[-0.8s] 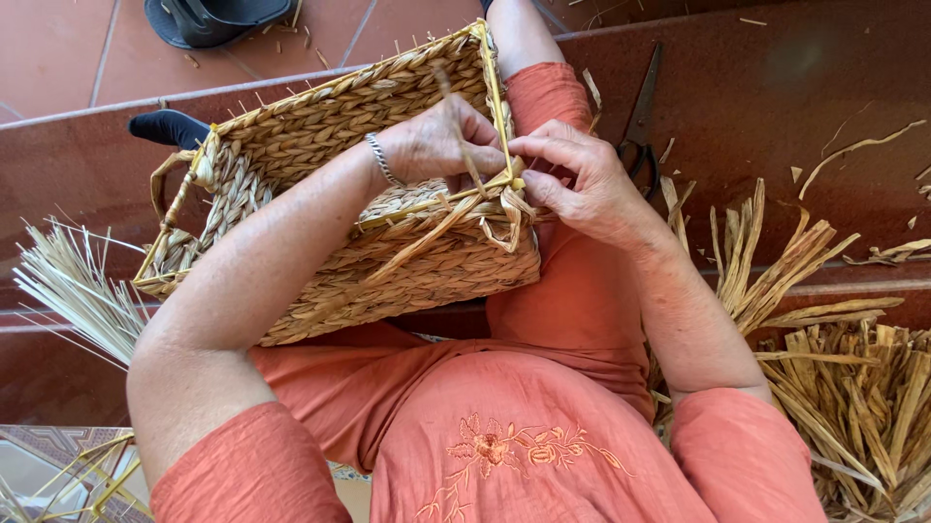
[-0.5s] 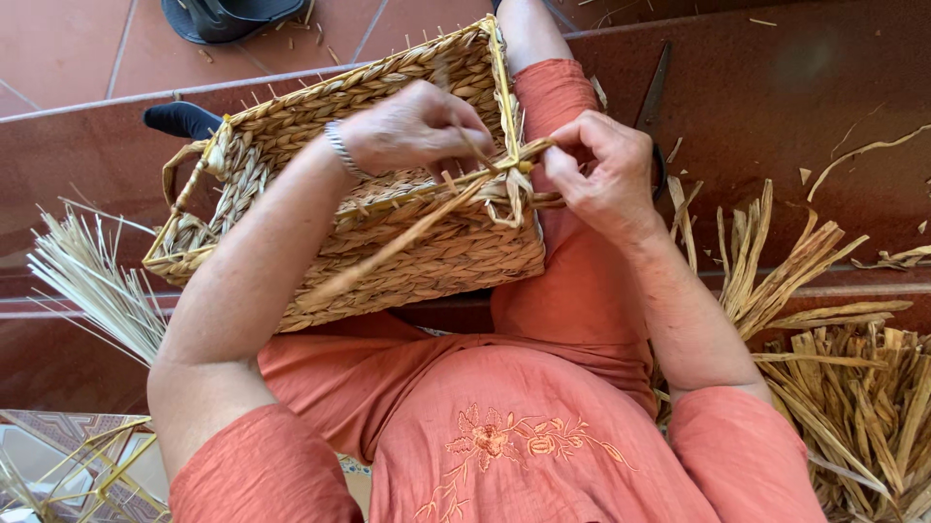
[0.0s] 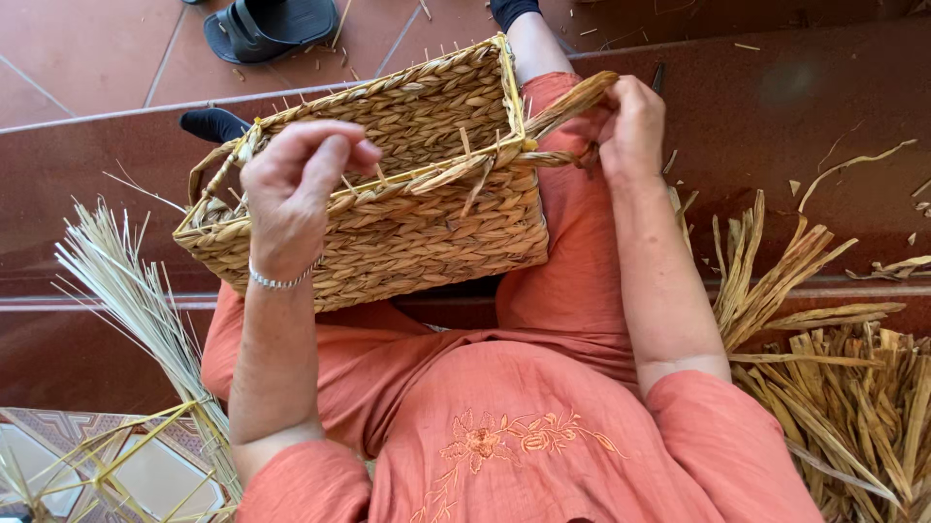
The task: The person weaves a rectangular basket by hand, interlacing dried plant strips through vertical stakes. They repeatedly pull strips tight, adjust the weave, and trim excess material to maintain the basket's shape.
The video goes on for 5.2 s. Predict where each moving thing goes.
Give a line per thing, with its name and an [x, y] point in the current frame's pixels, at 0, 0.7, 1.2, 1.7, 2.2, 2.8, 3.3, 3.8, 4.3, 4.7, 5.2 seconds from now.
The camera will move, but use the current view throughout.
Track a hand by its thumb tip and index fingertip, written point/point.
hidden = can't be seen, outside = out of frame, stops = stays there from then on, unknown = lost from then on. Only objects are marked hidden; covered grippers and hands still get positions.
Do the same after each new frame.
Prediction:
rectangular woven basket: [371, 182] [371, 182] [369, 183] [369, 182] [367, 185] [467, 204] [438, 229] [429, 238] [440, 230] [450, 236] [451, 228]
dried plant weaving strip: [560, 113] [616, 124] [546, 115] [540, 119] [548, 126] [411, 264] [403, 298] [391, 245] [425, 266] [438, 265] [455, 298]
left hand: [344, 144]/[360, 135] [435, 224]/[443, 211] [495, 147]/[489, 97] [498, 142]/[505, 136] [532, 127]/[506, 130] [340, 253]/[332, 256] [345, 284]/[327, 256] [384, 275]/[357, 264] [380, 255]/[361, 262] [387, 255]/[380, 239] [383, 257]/[386, 242]
right hand: [612, 71]/[594, 73] [730, 46]/[725, 29] [567, 167]/[579, 131] [552, 106]/[558, 93] [520, 100]/[531, 113] [470, 268]/[455, 254] [444, 290]/[436, 278] [411, 237]/[409, 223] [438, 265]/[475, 257] [442, 350]/[453, 317] [493, 311]/[469, 301]

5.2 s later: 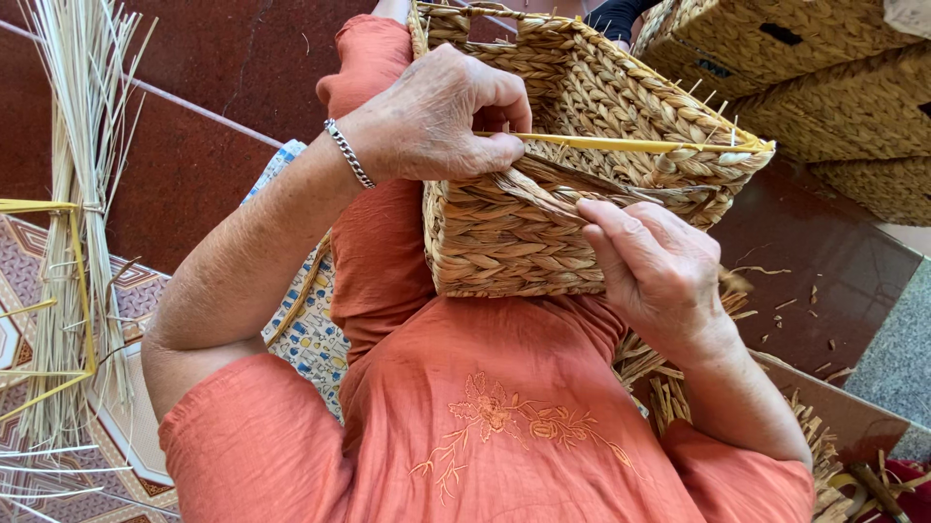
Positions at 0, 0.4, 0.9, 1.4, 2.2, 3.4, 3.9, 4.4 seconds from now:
dried plant weaving strip: [560, 203] [606, 188] [636, 91] [577, 63] [590, 71] [529, 302] [564, 291] [559, 298]
left hand: [511, 143]/[514, 134] [516, 146]/[521, 137] [529, 165]/[532, 148] [536, 135]/[551, 136] [528, 166]/[542, 169] [527, 144]/[538, 161] [499, 148]/[520, 156] [511, 164]/[531, 165]
right hand: [590, 225]/[590, 203] [628, 193]/[620, 188] [583, 159]/[572, 153] [563, 194]/[551, 174] [552, 209]/[576, 187] [553, 204]/[554, 196] [549, 200]/[565, 176] [544, 221]/[546, 184]

